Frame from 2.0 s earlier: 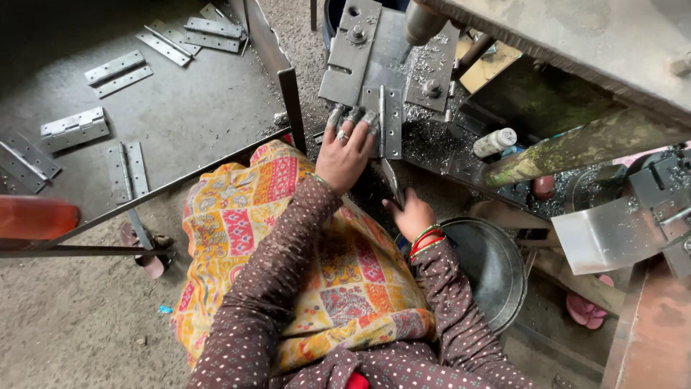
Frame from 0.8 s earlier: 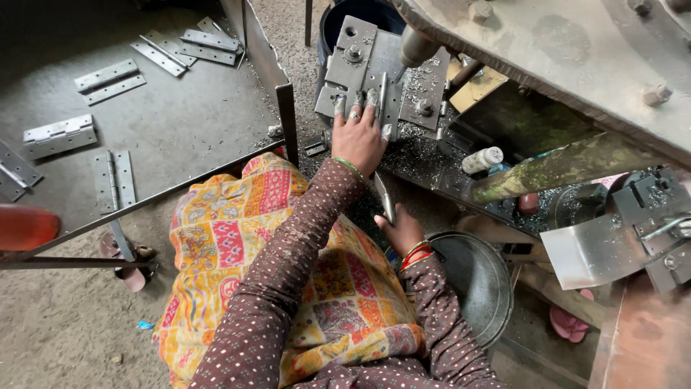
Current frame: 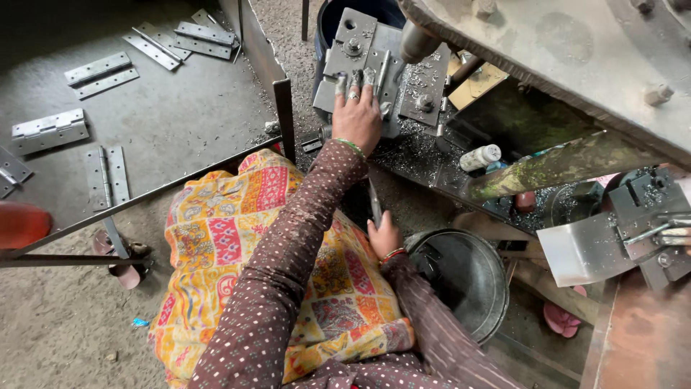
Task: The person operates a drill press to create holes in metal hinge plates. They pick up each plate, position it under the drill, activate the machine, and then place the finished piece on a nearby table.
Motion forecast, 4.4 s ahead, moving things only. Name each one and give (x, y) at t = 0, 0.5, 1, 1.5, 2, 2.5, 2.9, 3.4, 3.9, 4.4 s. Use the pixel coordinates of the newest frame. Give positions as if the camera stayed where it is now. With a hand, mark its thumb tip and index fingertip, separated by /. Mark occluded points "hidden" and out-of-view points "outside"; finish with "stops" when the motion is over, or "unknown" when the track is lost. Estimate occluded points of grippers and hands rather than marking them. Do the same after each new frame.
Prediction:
metal drill press lever handle: (375, 203) (382, 197) (384, 193) (389, 203) (388, 205) (395, 205) (397, 204) (387, 200) stops
steel hinge with holes: (382, 80) (391, 62) (392, 51) stops
steel hinge with holes: (106, 176) (106, 176) (106, 176) (106, 176) (102, 187) (120, 180) (120, 159) (122, 170) (345, 95) (377, 106)
left hand: (373, 107)/(371, 95) (385, 98)/(378, 83) (376, 90)/(377, 82) (357, 131)/(361, 111) (123, 197)/(108, 189) (122, 166)/(114, 146) (148, 144)/(124, 127) (122, 154)/(132, 144) (349, 116)/(342, 92) (372, 124)/(368, 107)
right hand: (370, 217)/(385, 215) (376, 217)/(389, 216) (380, 218)/(396, 219) (379, 223)/(393, 219) (379, 228)/(389, 227) (384, 226)/(393, 225) (386, 226)/(395, 226) (379, 221)/(388, 220) stops

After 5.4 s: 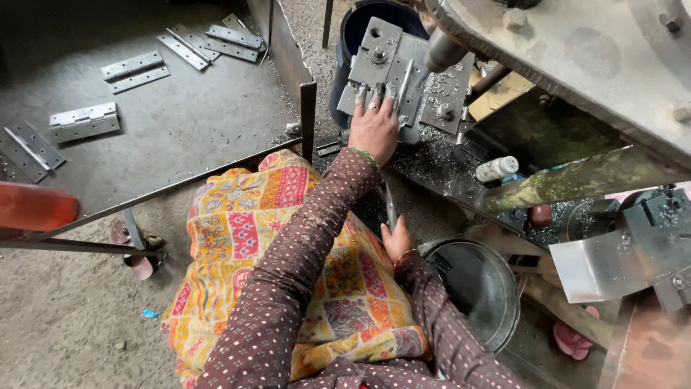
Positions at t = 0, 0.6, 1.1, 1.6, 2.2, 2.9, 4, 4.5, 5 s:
metal drill press lever handle: (390, 207) (386, 207) (384, 207) (405, 193) (398, 193) (390, 202) (394, 199) (390, 207) (385, 207)
steel hinge with holes: (404, 89) (409, 77) (406, 58) (400, 129) (396, 98) (403, 101) (397, 104) (401, 104) (401, 85)
left hand: (391, 121)/(389, 108) (387, 108)/(389, 96) (394, 93)/(396, 89) (385, 157)/(393, 137) (396, 114)/(399, 91) (393, 122)/(390, 105) (385, 128)/(381, 120) (394, 129)/(383, 120) (387, 122)/(384, 114)
right hand: (382, 222)/(398, 215) (380, 224)/(396, 220) (378, 223)/(390, 221) (397, 212)/(413, 210) (390, 210)/(406, 209) (382, 218)/(396, 217) (388, 220)/(399, 220) (383, 223)/(398, 220) (377, 223)/(389, 219)

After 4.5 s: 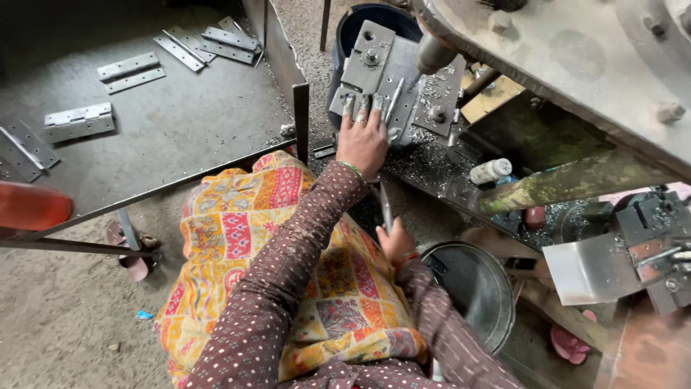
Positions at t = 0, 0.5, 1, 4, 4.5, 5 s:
metal drill press lever handle: (385, 207) (380, 207) (379, 211) (416, 232) (415, 225) (407, 219)
steel hinge with holes: (394, 105) (393, 85) (399, 75) (378, 72) stops
left hand: (387, 130)/(376, 121) (380, 123)/(377, 115) (386, 110)/(386, 94) unknown
right hand: (378, 224)/(393, 220) (372, 224)/(384, 220) (373, 226)/(387, 222) (400, 248)/(408, 251) (401, 241)/(410, 245) (394, 235)/(403, 239)

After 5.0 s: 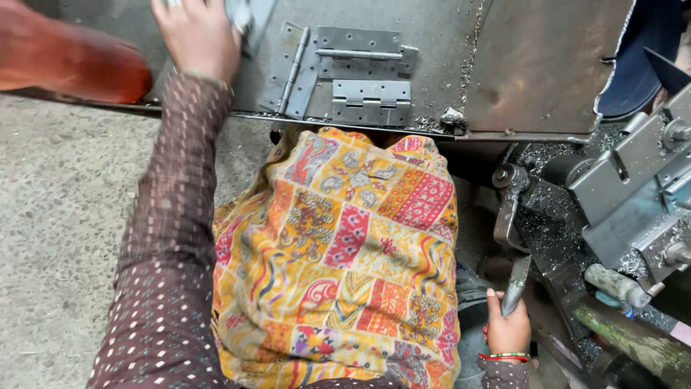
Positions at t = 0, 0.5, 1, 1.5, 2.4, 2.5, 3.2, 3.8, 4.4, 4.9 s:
metal drill press lever handle: (515, 285) (517, 276) (516, 273) (504, 247) (497, 239) (489, 234) (470, 231) (472, 233) (460, 225) (523, 260)
steel hinge with holes: hidden (259, 59) (251, 77) (414, 97) (638, 203) (638, 201) (656, 169) (677, 159) (679, 131) (630, 206)
right hand: (490, 291)/(494, 299) (490, 285)/(495, 291) (490, 281)/(495, 287) (483, 260)/(491, 263) (477, 257)/(494, 257) (468, 251)/(479, 252) (457, 242)/(471, 244) (458, 245)/(470, 246) (448, 234)/(457, 237) (516, 272)/(553, 271)

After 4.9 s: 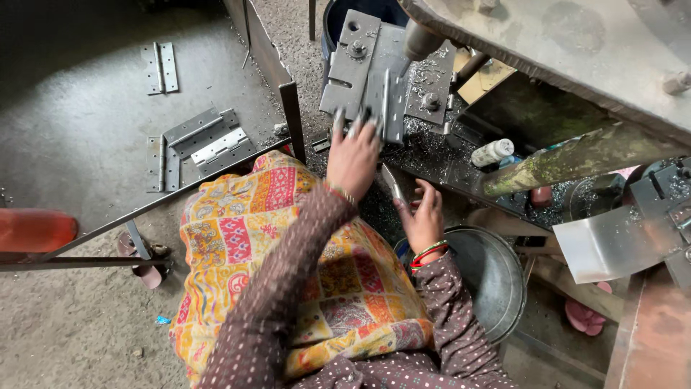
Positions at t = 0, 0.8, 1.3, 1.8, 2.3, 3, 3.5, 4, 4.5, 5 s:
metal drill press lever handle: (395, 189) (398, 190) (395, 192) (386, 203) (386, 206) (384, 203) (386, 206) (399, 191) (396, 203) (402, 201)
steel hinge with holes: (385, 106) (357, 102) (387, 106) (389, 101) (388, 85) (394, 65) (392, 49) (384, 48) stops
left hand: (370, 145)/(375, 132) (381, 115)/(379, 88) (387, 139)/(379, 114) (378, 129)/(376, 115) (381, 112)/(378, 98) (383, 104)/(382, 93) (380, 88)/(381, 81) (326, 132)/(323, 110) (185, 149)/(175, 122) (197, 147)/(183, 115)
right hand: (399, 200)/(420, 181) (393, 203)/(407, 214) (390, 213)/(412, 211) (379, 219)/(392, 215) (382, 220)/(394, 218) (378, 219)/(391, 217) (380, 220)/(393, 219) (395, 214)/(411, 211) (389, 224)/(399, 219) (393, 221)/(402, 217)

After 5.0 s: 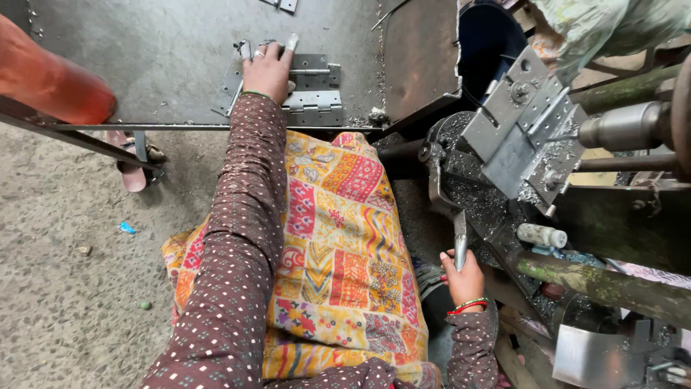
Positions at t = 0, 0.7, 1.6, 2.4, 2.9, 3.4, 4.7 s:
metal drill press lever handle: (460, 240) (450, 230) (436, 223) (420, 222) (428, 220) (422, 221) (465, 229)
steel hinge with holes: (299, 70) (402, 80) (522, 139) (511, 148) (524, 127) (533, 115) (514, 183)
left hand: (287, 81)/(294, 40) (389, 109)/(393, 56) (505, 160)/(503, 143) (491, 168)/(489, 153) (494, 153)/(497, 138) (502, 146)/(505, 131) (492, 200)/(504, 188)
right hand: (443, 254)/(449, 253) (434, 244)/(444, 243) (426, 235)/(434, 236) (412, 235)/(423, 238) (413, 233)/(423, 235) (413, 232)/(423, 236) (471, 242)/(479, 238)

